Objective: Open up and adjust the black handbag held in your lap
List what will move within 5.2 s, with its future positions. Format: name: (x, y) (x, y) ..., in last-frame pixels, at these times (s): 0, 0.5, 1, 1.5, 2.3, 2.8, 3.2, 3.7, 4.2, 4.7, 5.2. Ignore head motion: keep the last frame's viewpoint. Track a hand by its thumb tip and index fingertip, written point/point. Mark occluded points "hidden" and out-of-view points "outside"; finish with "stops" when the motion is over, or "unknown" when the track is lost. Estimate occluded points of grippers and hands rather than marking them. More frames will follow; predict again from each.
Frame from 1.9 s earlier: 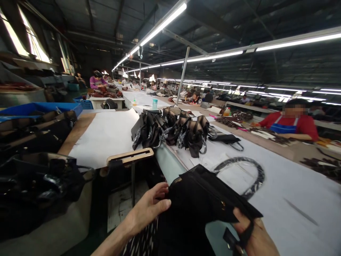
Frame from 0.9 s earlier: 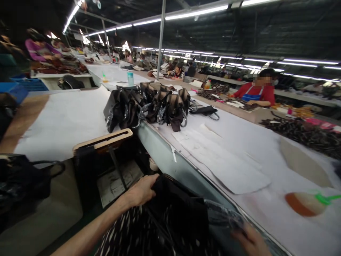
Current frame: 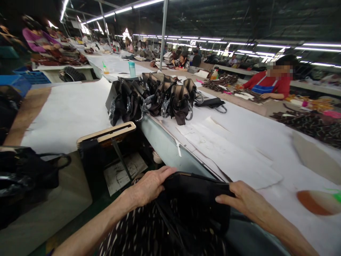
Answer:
black handbag: (194, 205) (201, 198) (200, 200) (205, 201) (205, 206) (204, 205) (202, 201) (200, 198) (199, 196) (202, 200) (202, 203)
left hand: (160, 188)/(178, 172) (177, 181)/(179, 175) (170, 188)/(177, 186) (184, 193)/(187, 198) (194, 178)/(196, 178) (186, 192)/(188, 193) (184, 180)/(187, 185) (184, 181)/(184, 185) (186, 177)/(190, 177) (191, 179)/(199, 175) (203, 184)/(204, 183)
right hand: (217, 195)/(234, 204) (219, 194)/(236, 204) (218, 193)/(235, 202) (220, 193)/(237, 202) (219, 196)/(235, 207) (219, 195)/(236, 206) (216, 193)/(226, 199) (219, 190)/(216, 189) (220, 189)/(215, 186) (221, 191)/(217, 188) (222, 192)/(219, 192)

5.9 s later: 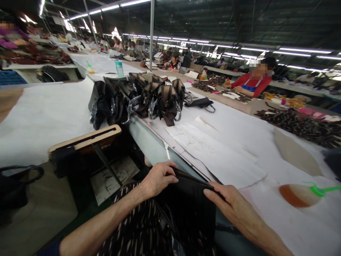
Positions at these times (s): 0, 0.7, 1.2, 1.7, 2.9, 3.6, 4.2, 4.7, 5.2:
black handbag: (186, 205) (186, 206) (189, 208) (189, 212) (188, 213) (190, 212) (190, 214) (189, 215) (190, 220)
left hand: (177, 181)/(176, 183) (179, 186)/(177, 188) (180, 187)/(179, 190) (181, 192)/(177, 193) (179, 189)/(174, 193) (178, 186)/(174, 188) (178, 189)/(179, 186) (180, 194)/(182, 193) (180, 198)/(183, 197)
right hand: (206, 189)/(212, 201) (211, 191)/(210, 194) (207, 183)/(211, 193) (205, 185)/(206, 184) (205, 186)/(216, 196) (207, 187)/(218, 199) (206, 187)/(217, 198) (211, 187)/(220, 199) (208, 191)/(214, 203)

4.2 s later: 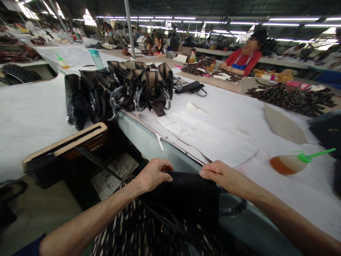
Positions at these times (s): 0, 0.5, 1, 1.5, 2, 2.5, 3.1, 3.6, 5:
black handbag: (185, 202) (185, 204) (185, 208) (184, 213) (185, 216) (184, 217) (184, 196) (173, 216) (179, 208)
left hand: (171, 179)/(173, 176) (173, 185)/(176, 182) (173, 189)/(177, 187) (171, 193)/(176, 190) (174, 193)/(178, 191) (166, 187)/(171, 171) (150, 184)/(148, 157) (133, 186)/(149, 179) (160, 178)/(157, 175)
right hand: (200, 173)/(211, 182) (204, 172)/(214, 182) (202, 176)/(209, 187) (201, 176)/(203, 187) (189, 185)/(192, 190) (178, 181)/(184, 187) (184, 163)/(178, 161) (180, 176)/(188, 182) (183, 170)/(190, 177)

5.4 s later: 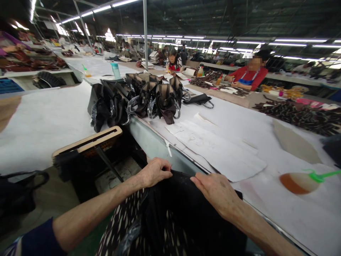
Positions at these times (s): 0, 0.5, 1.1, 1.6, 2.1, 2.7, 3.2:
black handbag: (188, 212) (187, 210) (191, 211) (194, 216) (197, 219) (201, 222) (186, 215)
left hand: (171, 174)/(168, 178) (172, 173)/(169, 176) (175, 173)/(178, 176) (178, 178)/(183, 182) (181, 178)/(187, 183) (176, 197)/(173, 165) (166, 188)/(179, 177)
right hand: (193, 177)/(200, 186) (194, 176)/(200, 186) (198, 176)/(204, 187) (192, 179)/(195, 184) (187, 181)/(190, 181) (187, 177)/(194, 187) (192, 182)/(200, 192)

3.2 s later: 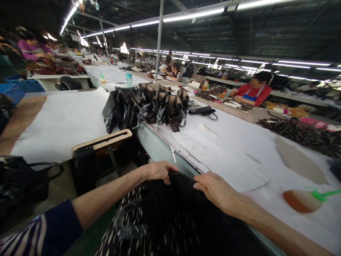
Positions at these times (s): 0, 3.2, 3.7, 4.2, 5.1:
black handbag: (189, 213) (193, 203) (194, 219) (192, 225) (191, 231)
left hand: (172, 187)/(184, 179) (165, 174)/(165, 163) (173, 188)/(178, 172) (183, 188)/(183, 193) (186, 192)/(187, 200)
right hand: (195, 184)/(203, 194) (200, 173)/(205, 178) (206, 191)/(216, 198) (203, 195)/(214, 203) (197, 196)/(211, 204)

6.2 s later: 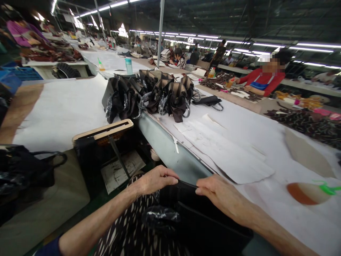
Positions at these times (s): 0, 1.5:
left hand: (177, 182)/(181, 185) (169, 186)/(176, 185)
right hand: (199, 190)/(213, 198) (190, 187)/(203, 197)

